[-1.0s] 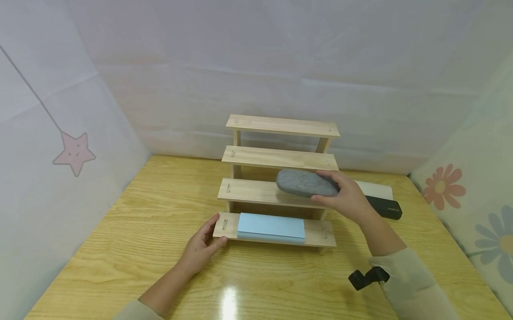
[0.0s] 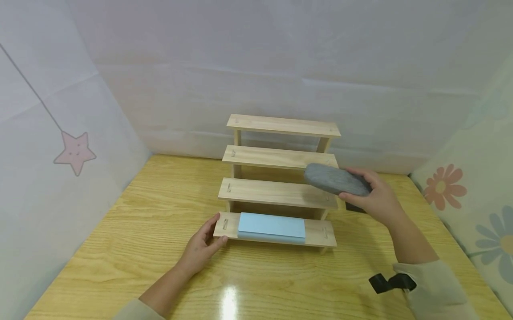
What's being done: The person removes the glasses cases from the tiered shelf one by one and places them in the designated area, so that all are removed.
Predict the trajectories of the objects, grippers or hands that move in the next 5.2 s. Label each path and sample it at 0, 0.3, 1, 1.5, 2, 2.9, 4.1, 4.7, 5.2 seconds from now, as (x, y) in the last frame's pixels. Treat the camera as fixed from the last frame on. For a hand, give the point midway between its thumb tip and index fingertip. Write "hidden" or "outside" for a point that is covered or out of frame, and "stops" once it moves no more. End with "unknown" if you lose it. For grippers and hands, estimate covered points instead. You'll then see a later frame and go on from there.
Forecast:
gray oval glasses case: (337, 180) (347, 180) (364, 181) (376, 187) (382, 195) (380, 210) (373, 222) (371, 225) (370, 225)
right hand: (337, 181) (347, 180) (364, 181) (378, 187) (384, 196) (380, 212) (372, 224) (370, 227) (369, 227)

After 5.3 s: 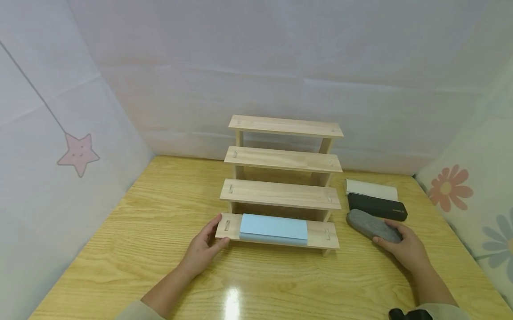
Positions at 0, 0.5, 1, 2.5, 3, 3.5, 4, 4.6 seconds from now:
gray oval glasses case: (374, 227) (373, 226) (376, 227) (382, 220) (381, 217) stops
right hand: (373, 229) (372, 230) (378, 230) (393, 222) (392, 218) (393, 216) (387, 207) (376, 197)

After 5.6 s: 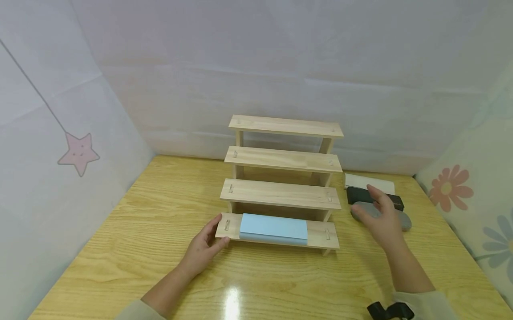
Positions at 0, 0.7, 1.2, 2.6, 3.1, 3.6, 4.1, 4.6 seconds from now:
right hand: (354, 194) (338, 197) (324, 202) (284, 223) (276, 225) (271, 227) (271, 231) (271, 231)

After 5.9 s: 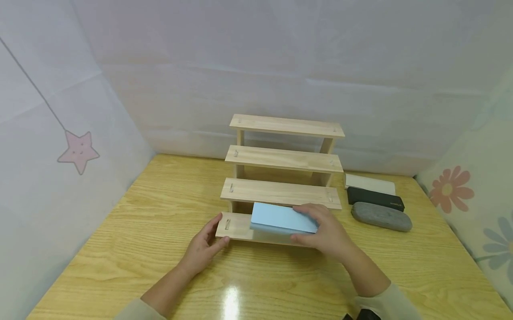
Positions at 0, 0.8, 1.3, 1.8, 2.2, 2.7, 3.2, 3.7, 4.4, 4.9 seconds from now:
light blue glasses case: (285, 220) (311, 204) (328, 200) (345, 200) (359, 202) (372, 205) (381, 211) (383, 220) (380, 230) (379, 235)
right hand: (285, 223) (311, 207) (328, 204) (346, 203) (359, 205) (372, 207) (381, 213) (383, 221) (380, 234) (379, 239)

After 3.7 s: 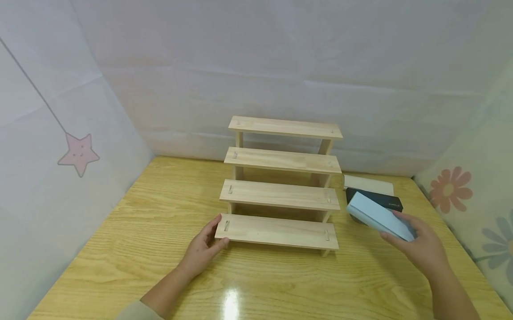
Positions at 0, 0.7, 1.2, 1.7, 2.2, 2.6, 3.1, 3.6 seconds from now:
light blue glasses case: (382, 220) (379, 231) (378, 236) (377, 239) (377, 240) (377, 241) (379, 239) (383, 238)
right hand: (381, 222) (379, 234) (378, 240) (377, 242) (377, 244) (377, 244) (382, 243) (393, 239)

